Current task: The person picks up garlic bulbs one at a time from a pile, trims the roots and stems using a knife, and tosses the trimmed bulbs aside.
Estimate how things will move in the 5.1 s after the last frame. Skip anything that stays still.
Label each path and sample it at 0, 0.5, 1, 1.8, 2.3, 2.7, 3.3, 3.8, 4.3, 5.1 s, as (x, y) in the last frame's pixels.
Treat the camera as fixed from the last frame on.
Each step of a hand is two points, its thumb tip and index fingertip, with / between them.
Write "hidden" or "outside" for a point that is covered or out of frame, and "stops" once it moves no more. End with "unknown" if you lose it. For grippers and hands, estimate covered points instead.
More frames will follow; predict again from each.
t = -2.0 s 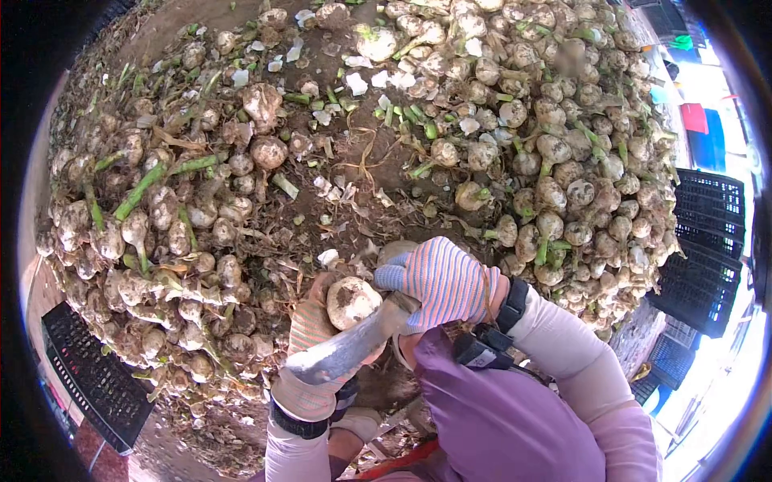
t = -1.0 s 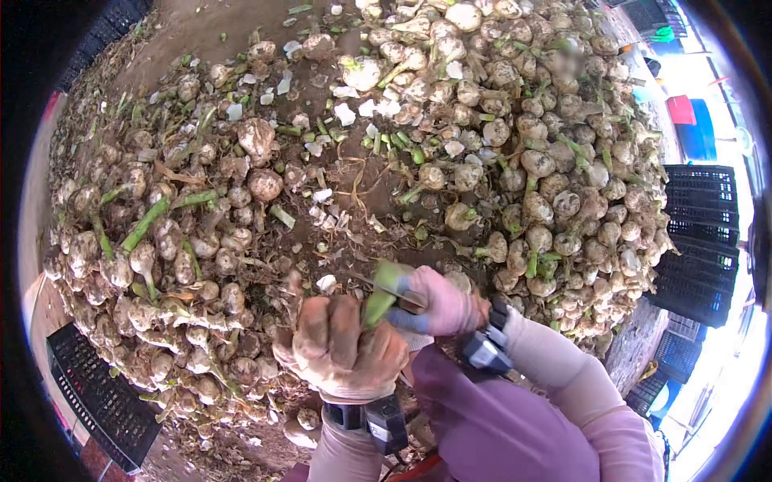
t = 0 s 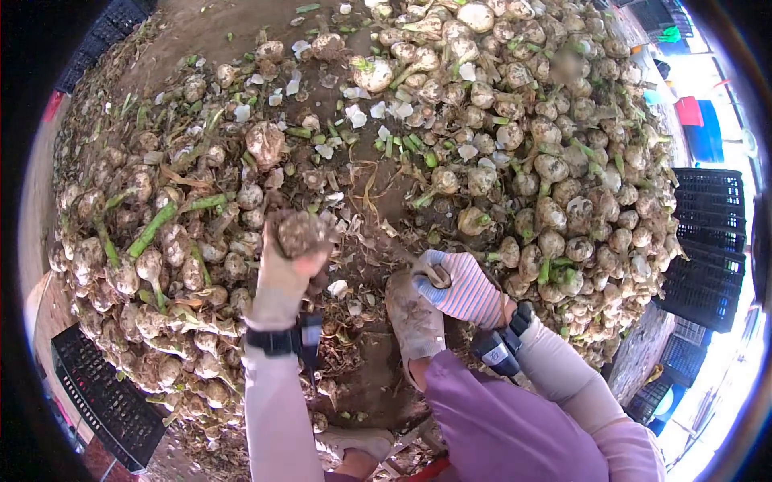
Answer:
curved steel knife: (422, 268) (360, 347) (390, 351) (410, 295) (439, 241) (432, 251) (448, 209) (414, 273) (380, 295) (383, 368)
dirt-covered garlic bulb: (302, 235) (336, 320) (359, 351) (315, 341) (330, 303) (330, 305) hidden hidden hidden hidden
large loose-skinned garlic bulb: (264, 142) (264, 142) (264, 142) (264, 142) (264, 142) (264, 142) (261, 149) (340, 300) (343, 314) (366, 343)
left hand: (328, 248)/(301, 203) (306, 302)/(338, 299) (394, 406)/(372, 341) (260, 350)/(293, 339) (294, 292)/(332, 272) (299, 286)/(346, 260) (288, 193)/(276, 154) (355, 323)/(328, 284) (361, 350)/(338, 292) (335, 320)/(368, 320)
right hand: (418, 284)/(420, 277) (405, 332)/(393, 301) (405, 309)/(395, 293) (396, 309)/(393, 300) (415, 289)/(408, 284) (413, 292)/(407, 282) (425, 261)/(425, 261) (406, 297)/(407, 288) (415, 315)/(413, 291) (415, 338)/(396, 309)

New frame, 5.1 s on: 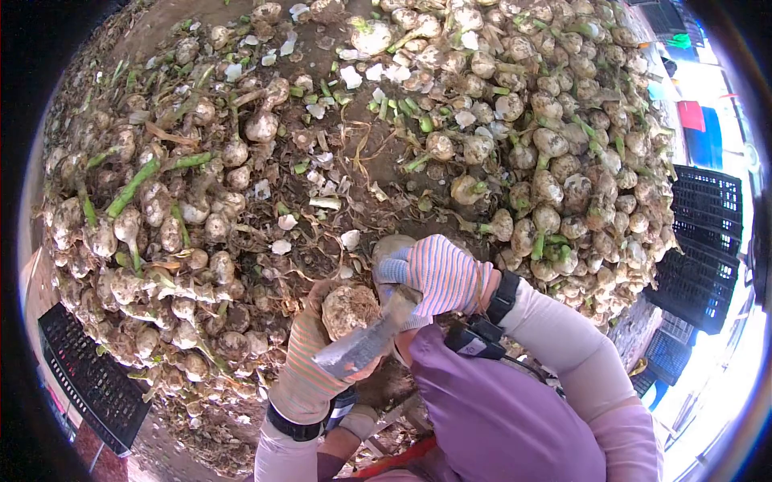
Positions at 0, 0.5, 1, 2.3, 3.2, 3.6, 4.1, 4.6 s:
curved steel knife: (368, 337) (377, 318) (389, 317) (446, 178) (368, 261) (423, 253) (357, 272) (381, 328)
large loose-skinned garlic bulb: (350, 311) (336, 323) (355, 321) (652, 210) hidden hidden hidden hidden
round white garlic bulb: (262, 127) (262, 127) (262, 127) (262, 127) (313, 256) (328, 239) (338, 285) (361, 305)
left hand: (317, 283)/(353, 284) (305, 302)/(334, 285) (356, 319)/(362, 288) (432, 207)/(413, 157) (346, 271)/(338, 247) (331, 260)/(329, 248) (340, 294)/(342, 258) (376, 324)/(361, 287)
right hand: (403, 307)/(383, 274) (413, 294)/(407, 271) (416, 290)/(400, 261) (416, 249)/(414, 243) (401, 262)/(398, 246) (405, 269)/(403, 254) (400, 284)/(403, 265) (409, 293)/(392, 267)

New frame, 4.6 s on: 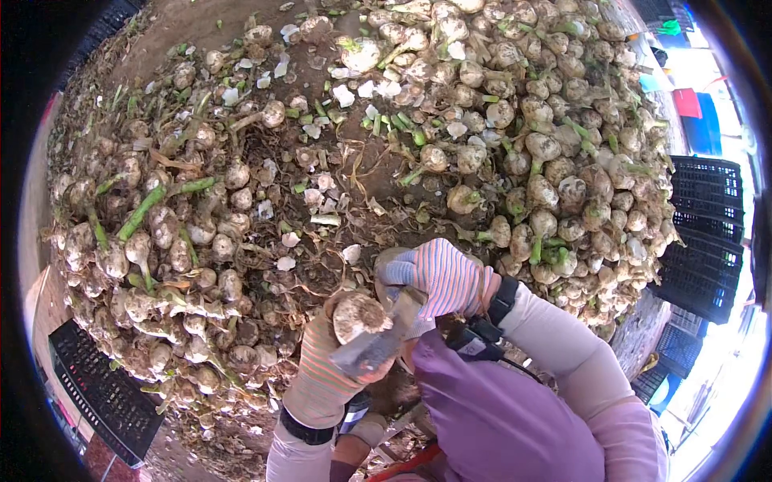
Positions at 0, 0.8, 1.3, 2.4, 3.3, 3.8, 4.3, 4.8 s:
curved steel knife: (381, 337) (436, 265) (421, 268) (412, 222) (383, 252) (339, 319) (414, 239) (416, 216)
round white garlic bulb: (358, 317) (315, 300) (297, 305) hidden hidden hidden hidden hidden
dirt-speckled garlic bulb: (236, 175) (236, 175) (236, 175) (236, 175) (293, 262) (334, 290) (307, 299) (376, 205)
left hand: (374, 335)/(360, 300) (313, 329)/(294, 255) (261, 293)/(274, 285) (326, 157)/(310, 126) (309, 281)/(288, 246) (344, 311)/(345, 284) (293, 316)/(328, 299) (366, 274)/(374, 230)
right hand: (406, 304)/(389, 279) (419, 278)/(419, 269) (401, 288)/(397, 275) (407, 275)/(396, 265) (398, 276)/(404, 265) (392, 314)/(380, 276) (414, 273)/(413, 260) (410, 275)/(401, 265)

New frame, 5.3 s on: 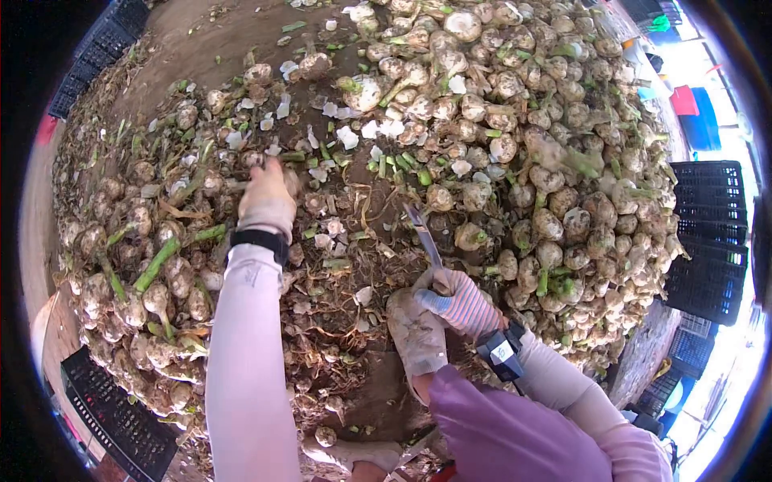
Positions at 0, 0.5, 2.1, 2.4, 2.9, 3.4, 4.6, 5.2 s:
curved steel knife: (427, 242) (368, 328) (441, 237) (444, 257) (437, 259) (439, 247) (370, 346) (383, 369)
garlic bulb with dry stem: (280, 178) (352, 310) (492, 254) hidden hidden hidden hidden hidden
small garlic bulb with pale stem: (282, 288) (282, 288) (282, 288) (281, 284) (274, 226) (281, 174) (346, 330) (377, 348)
left hand: (284, 186)/(270, 169) (367, 333)/(352, 298) (472, 329)/(443, 268) (269, 278)/(293, 280) (263, 237)/(283, 239) (268, 202)/(247, 185) (339, 329)/(349, 307) (389, 355)/(375, 326)
right hand: (417, 297)/(418, 297) (409, 334)/(407, 304) (434, 307)/(428, 297) (428, 305)/(429, 305) (424, 309)/(424, 307) (428, 290)/(427, 290) (417, 331)/(412, 306) (414, 337)/(406, 318)

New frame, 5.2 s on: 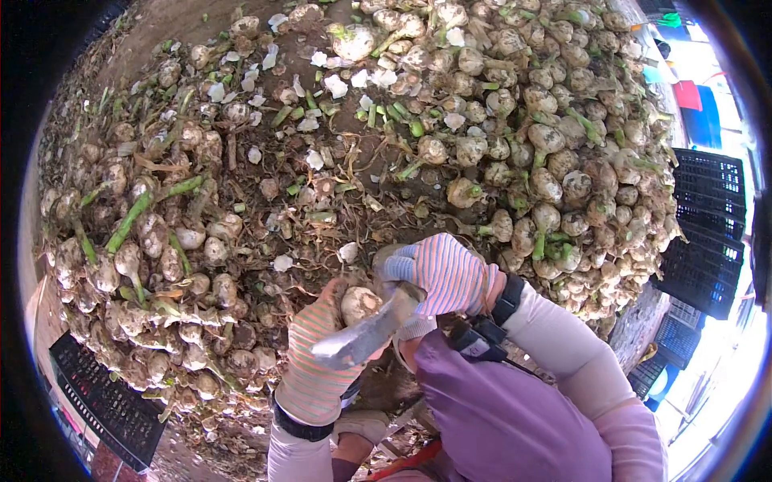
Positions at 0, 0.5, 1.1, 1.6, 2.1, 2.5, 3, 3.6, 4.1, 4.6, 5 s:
curved steel knife: (368, 331) (412, 259) (438, 211) (430, 183) (353, 266) (346, 315) (418, 229) (426, 189) (408, 211) (418, 218) (365, 284)
small garlic bulb with pale stem: (361, 306) (313, 284) (307, 228) hidden hidden hidden hidden hidden hidden hidden hidden
mottled garlic bulb: (236, 112) (236, 112) (236, 112) (242, 114) (301, 243) (334, 281) (303, 291) (569, 179) hidden hidden hidden
garlic bulb with papery stem: hidden hidden hidden hidden hidden hidden hidden hidden (274, 236) (297, 270) (327, 283)
left hand: (374, 314)/(359, 281) (337, 292)/(322, 266) (327, 253)/(344, 229) (255, 130)/(223, 113) (320, 261)/(291, 214) (347, 291)/(342, 260) (273, 293)/(320, 279) (438, 243)/(427, 198) (289, 253)/(256, 219) (302, 261)/(307, 256) (345, 305)/(336, 265)
right hand: (402, 295)/(393, 275) (414, 283)/(411, 267) (425, 252)/(423, 246) (418, 230)/(417, 229) (396, 269)/(395, 250) (387, 291)/(379, 268) (421, 263)/(422, 252) (410, 274)/(403, 256) (400, 270)/(403, 267) (409, 264)/(409, 260) (399, 293)/(397, 268)

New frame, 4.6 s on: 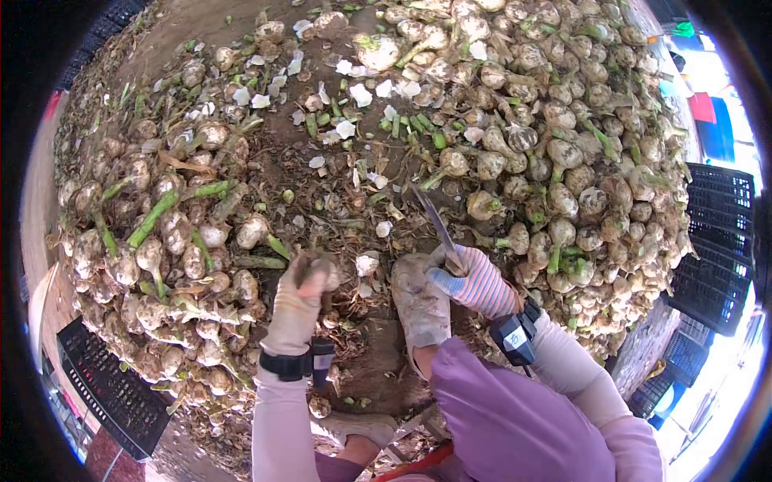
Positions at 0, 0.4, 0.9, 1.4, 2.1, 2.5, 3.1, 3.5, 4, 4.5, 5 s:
curved steel knife: (439, 229) (386, 291) (382, 333) (447, 217) (497, 178) (409, 280) (446, 194) (449, 202) (445, 288) (452, 224) (434, 231)
garlic bulb with papery stem: (318, 275) (350, 288) (375, 303) (329, 310) (357, 314) (358, 316) (404, 331) (367, 303) (339, 284) hidden hidden
garlic bulb with green stem: (252, 231) (252, 231) (252, 231) (252, 231) (252, 231) (252, 231) (252, 231) (252, 231) (252, 231) (254, 228) (283, 236)
left hand: (324, 266)/(329, 261) (367, 310)/(359, 272) (412, 321)/(373, 284) (290, 308)/(349, 286) (320, 291)/(355, 297) (298, 300)/(343, 333) (437, 339)/(433, 314) (389, 299)/(376, 274) (351, 285)/(346, 263) (263, 226)/(256, 221) (264, 237)/(283, 229)
right hand: (429, 273)/(428, 270) (418, 301)/(418, 277) (423, 304)/(413, 284) (434, 274)/(429, 266) (446, 257)/(440, 248) (425, 304)/(416, 282) (434, 274)/(421, 265) (424, 279)/(422, 263) (436, 303)/(427, 288) (438, 280)/(434, 279) (431, 279)/(432, 273)

